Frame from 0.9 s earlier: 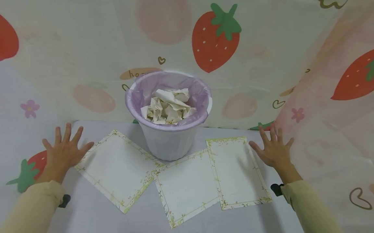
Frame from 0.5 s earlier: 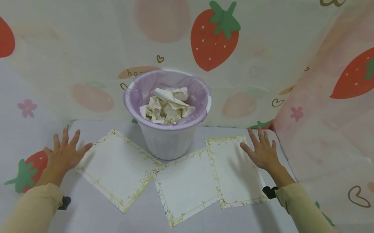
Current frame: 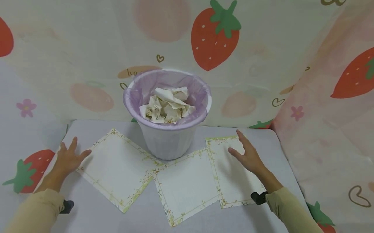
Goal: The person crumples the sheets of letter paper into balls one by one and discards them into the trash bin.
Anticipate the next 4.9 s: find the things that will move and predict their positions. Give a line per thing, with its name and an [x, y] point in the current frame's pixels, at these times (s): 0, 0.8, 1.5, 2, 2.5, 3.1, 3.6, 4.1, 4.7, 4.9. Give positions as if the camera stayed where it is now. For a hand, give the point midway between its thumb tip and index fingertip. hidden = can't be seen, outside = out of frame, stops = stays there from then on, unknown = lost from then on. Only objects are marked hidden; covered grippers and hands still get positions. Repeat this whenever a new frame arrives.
white letter paper with floral border: [119, 170] [119, 170] [119, 170] [118, 168] [108, 166] [105, 162] [103, 161] [103, 158] [127, 155] [138, 155]
left hand: [88, 142] [73, 143] [75, 146] [83, 154] [74, 149] [72, 138] [68, 135] [65, 131] [82, 128] [92, 128]
right hand: [227, 138] [212, 146] [198, 154] [192, 156] [187, 157] [184, 154] [183, 151] [179, 152] [179, 150] [181, 148]

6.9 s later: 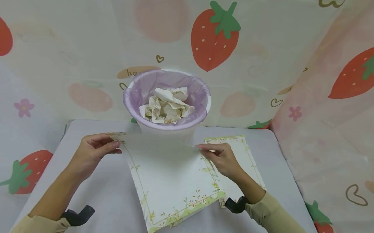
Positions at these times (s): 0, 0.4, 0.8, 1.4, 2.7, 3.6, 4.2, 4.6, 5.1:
white letter paper with floral border: [170, 178] [172, 176] [172, 179] [180, 188] [186, 176] [182, 182] [180, 189] [177, 189] [177, 186]
left hand: [123, 139] [122, 146] [145, 164] [162, 169] [165, 170] [159, 161] [164, 161] [167, 163] [170, 164]
right hand: [196, 148] [199, 147] [201, 146] [200, 150] [198, 156] [186, 171] [180, 168] [181, 168] [184, 166]

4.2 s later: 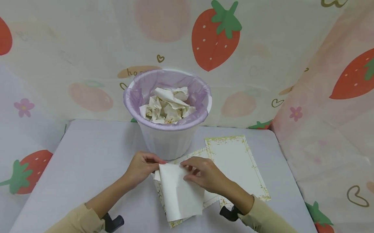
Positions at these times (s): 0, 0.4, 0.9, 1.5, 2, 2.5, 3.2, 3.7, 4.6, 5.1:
white letter paper with floral border: [181, 189] [177, 189] [177, 186] [184, 177] [190, 166] [185, 166] [182, 176] [178, 174] stops
left hand: [164, 162] [167, 163] [170, 164] [175, 163] [181, 167] [183, 162] [180, 168] [176, 166] [180, 165] [180, 164]
right hand: [181, 169] [181, 168] [184, 166] [189, 157] [191, 151] [185, 155] [180, 161] [182, 161] [181, 168] [182, 166]

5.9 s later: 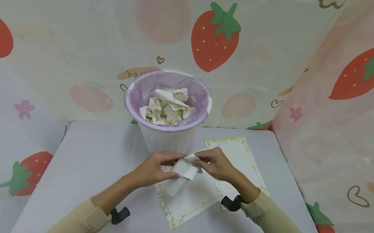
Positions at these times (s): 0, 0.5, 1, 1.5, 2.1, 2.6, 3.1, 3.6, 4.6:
white letter paper with floral border: [182, 172] [183, 168] [183, 169] [179, 164] [177, 168] [180, 170] [181, 171] [182, 171] [185, 167]
left hand: [182, 163] [179, 159] [177, 163] [172, 157] [170, 157] [174, 157] [176, 157] [178, 156] [182, 160]
right hand: [188, 159] [188, 154] [187, 155] [182, 156] [185, 160] [186, 162] [183, 165] [181, 165] [187, 161]

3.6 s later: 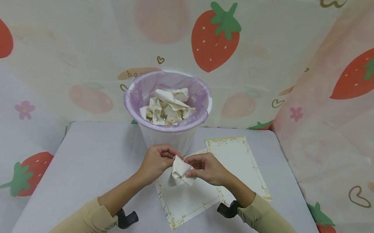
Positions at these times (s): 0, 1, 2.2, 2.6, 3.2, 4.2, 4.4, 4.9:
left hand: [179, 156] [182, 161] [184, 162] [180, 157] [179, 156] [182, 159] [182, 157] [185, 159]
right hand: [182, 166] [187, 162] [190, 160] [189, 158] [190, 156] [185, 162] stops

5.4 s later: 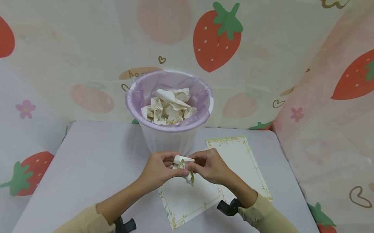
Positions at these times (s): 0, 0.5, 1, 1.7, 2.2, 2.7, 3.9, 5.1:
white letter paper with floral border: [185, 168] [185, 169] [183, 168] [183, 169] [184, 167] [187, 164] [204, 115] [161, 97]
left hand: [185, 162] [183, 160] [182, 159] [181, 160] [182, 159] [185, 156] [146, 118] [144, 120]
right hand: [183, 162] [187, 161] [184, 169] [181, 169] [181, 165] [184, 163] [202, 117] [161, 100]

